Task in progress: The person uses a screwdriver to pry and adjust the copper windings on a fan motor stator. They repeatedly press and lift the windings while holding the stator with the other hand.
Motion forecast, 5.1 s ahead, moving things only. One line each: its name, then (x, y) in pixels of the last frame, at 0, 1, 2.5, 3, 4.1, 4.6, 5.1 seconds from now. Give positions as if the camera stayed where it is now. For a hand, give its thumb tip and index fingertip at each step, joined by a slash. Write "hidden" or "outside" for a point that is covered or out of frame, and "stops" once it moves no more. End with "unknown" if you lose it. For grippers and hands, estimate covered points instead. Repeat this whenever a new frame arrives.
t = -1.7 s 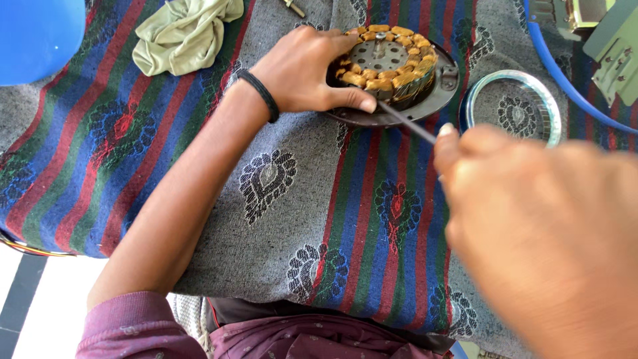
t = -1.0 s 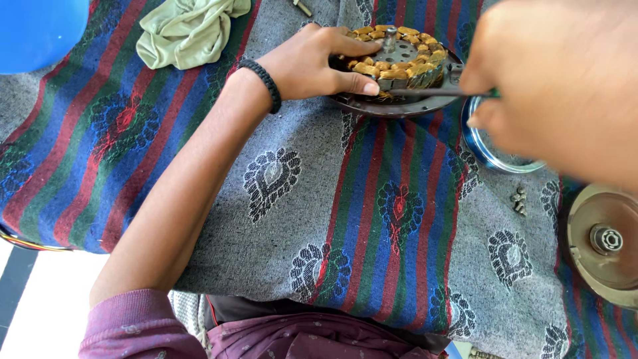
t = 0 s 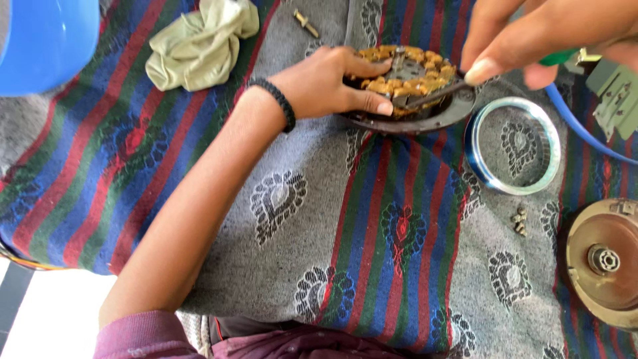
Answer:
fan motor stator with copper windings on dark round housing: (407, 86) (416, 78) (416, 86) (419, 90) (417, 97) (432, 99) (425, 92)
green-handled screwdriver: (469, 82) (504, 137) (489, 243) (489, 243) (476, 244) (563, 230) (539, 175)
left hand: (388, 114)/(383, 65) (406, 101)/(397, 56) (417, 112)/(403, 68) (418, 117)/(410, 66) (401, 121)/(412, 90) (403, 127)/(413, 88) (395, 141)/(431, 85)
right hand: (528, 77)/(485, 70) (539, 172)/(527, 145) (432, 117)/(440, 96) (437, 117)/(442, 89) (463, 269)/(477, 241) (552, 260)/(577, 232) (539, 205)/(537, 169)

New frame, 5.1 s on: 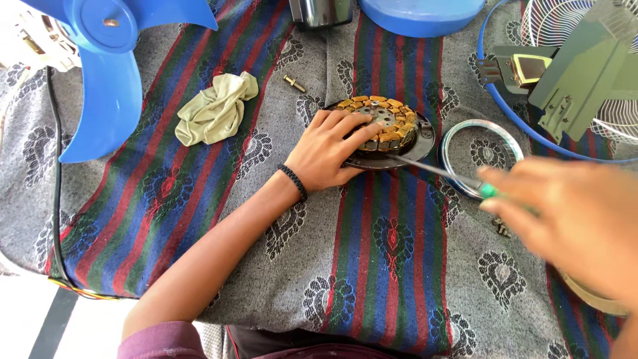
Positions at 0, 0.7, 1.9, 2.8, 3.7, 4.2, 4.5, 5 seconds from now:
green-handled screwdriver: (465, 181) (454, 197) (446, 198) (437, 214) (450, 215) (431, 204) (432, 206) (440, 204)
left hand: (367, 171)/(382, 123) (367, 179)/(370, 134) (370, 172)/(365, 128) (364, 173)/(365, 131) (379, 177)/(370, 131) (384, 175)/(382, 123) (382, 173)/(375, 99) (381, 173)/(364, 107)
right hand: (488, 208)/(482, 179) (472, 238)/(463, 204) (467, 244)/(453, 207) (447, 255)/(444, 221) (451, 248)/(446, 216) (435, 246)/(431, 210) (439, 251)/(434, 211) (443, 242)/(442, 208)

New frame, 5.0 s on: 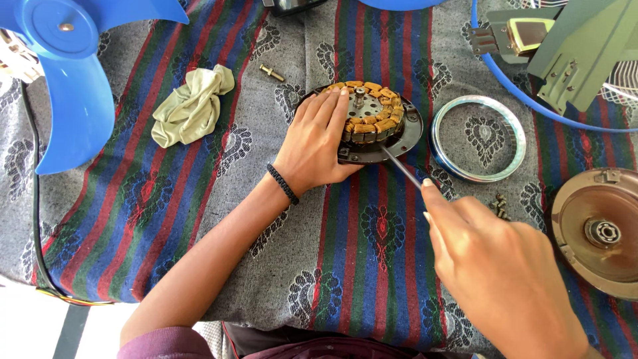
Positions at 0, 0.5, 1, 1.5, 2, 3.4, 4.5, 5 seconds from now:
fan motor stator with copper windings on dark round housing: (366, 119) (364, 119) (364, 123) (402, 138) (386, 125) (364, 119) stops
green-handled screwdriver: (420, 186) (416, 189) (408, 206) (446, 213) (420, 190) (419, 190) (410, 196) (406, 185)
left hand: (368, 158)/(343, 89) (367, 157)/(341, 92) (364, 160)/(341, 101) (395, 178)/(379, 121) (373, 163)/(368, 104) (363, 154)/(338, 100) (371, 156)/(338, 103) (377, 156)/(343, 106)
right hand: (433, 226)/(430, 190) (434, 232)/(427, 198) (417, 239)/(414, 207) (465, 251)/(458, 216) (430, 226)/(426, 190) (432, 226)/(424, 194) (419, 228)/(414, 201) (416, 221)/(410, 191)

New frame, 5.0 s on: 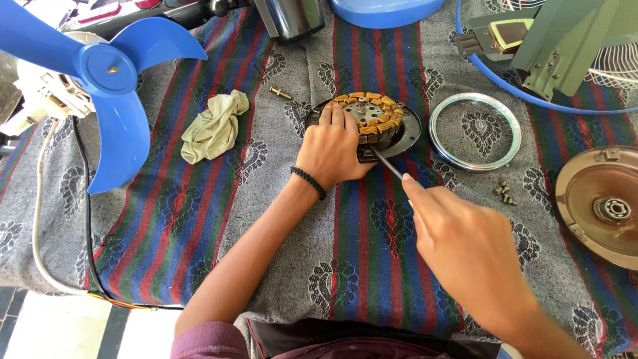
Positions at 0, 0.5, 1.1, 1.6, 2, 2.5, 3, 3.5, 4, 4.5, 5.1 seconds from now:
green-handled screwdriver: (401, 177) (416, 188) (421, 174) (426, 178) (421, 196) (415, 201) (411, 207) (423, 177) (426, 176) (424, 184) (421, 178)
left hand: (380, 158)/(343, 115) (379, 155)/(364, 84) (365, 159)/(343, 101) (348, 163)/(328, 94) (344, 153)/(331, 102) (353, 157)/(345, 95) (345, 152)/(341, 99) (347, 152)/(327, 99) (353, 149)/(326, 105) (354, 151)/(326, 107) (348, 149)/(325, 106)
right hand: (413, 210)/(405, 181) (437, 215)/(417, 188) (440, 199)/(427, 168) (437, 204)/(429, 174) (431, 219)/(430, 196) (423, 224)/(424, 201) (415, 230)/(415, 215) (439, 206)/(427, 187) (439, 206)/(425, 187) (433, 213)/(421, 193) (430, 205)/(421, 188)

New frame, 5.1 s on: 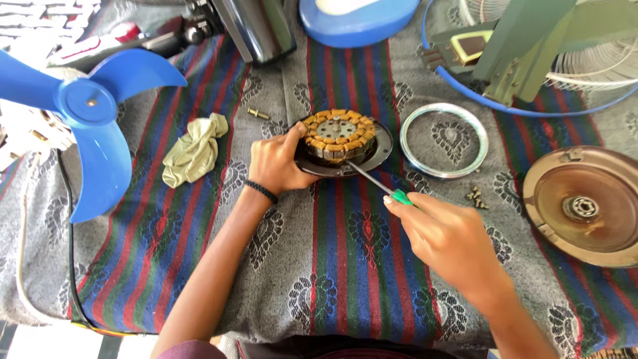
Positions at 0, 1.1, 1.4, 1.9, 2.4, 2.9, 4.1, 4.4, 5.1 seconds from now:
green-handled screwdriver: (392, 192) (394, 191) (399, 178) (390, 179) (416, 190) (409, 194) (385, 192) (378, 211) (403, 197)
left hand: (326, 166)/(301, 127) (324, 171)/(303, 129) (327, 172)/(301, 129) (333, 173)/(302, 130) (332, 172)/(308, 133) (321, 177)/(319, 141) (295, 167)/(303, 133) (294, 166)/(300, 137) (292, 160)/(304, 128)
right hand: (403, 218)/(392, 202) (414, 213)/(402, 195) (413, 196)/(404, 172) (409, 209)/(396, 184) (437, 225)/(431, 202) (427, 220)/(420, 196) (408, 235)/(394, 197) (391, 249)/(383, 215) (418, 231)/(410, 200)

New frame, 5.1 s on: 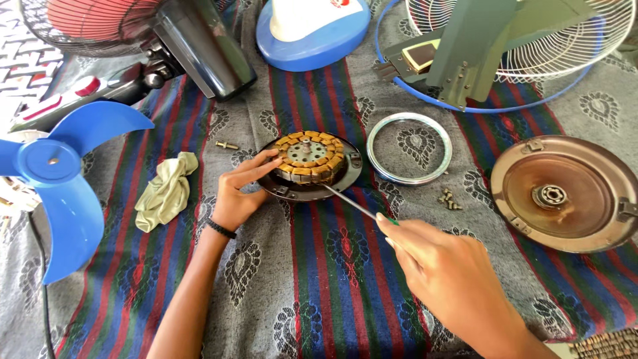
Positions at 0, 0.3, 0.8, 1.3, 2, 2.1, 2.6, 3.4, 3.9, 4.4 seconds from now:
fan motor stator with copper windings on dark round housing: (310, 163) (308, 168) (308, 170) (307, 176) (315, 183) (317, 180) (318, 174) (317, 177) stops
green-handled screwdriver: (375, 217) (369, 220) (361, 220) (368, 235) (422, 267) (415, 267) (375, 241) (353, 239) (352, 240) (344, 252)
left hand: (271, 191)/(278, 159) (268, 194)/(276, 163) (270, 194)/(275, 163) (277, 199)/(276, 161) (294, 211)/(296, 176) (295, 209)/(298, 176) (297, 205)/(287, 154) (302, 206)/(294, 167) (297, 210)/(293, 170) (289, 207)/(283, 162)
right hand: (393, 249)/(381, 219) (387, 253)/(370, 219) (374, 255)/(362, 223) (392, 260)/(376, 236) (448, 300)/(446, 276) (442, 298)/(438, 273) (388, 265)/(381, 240) (370, 272)/(359, 240) (372, 276)/(356, 243) (362, 285)/(350, 260)

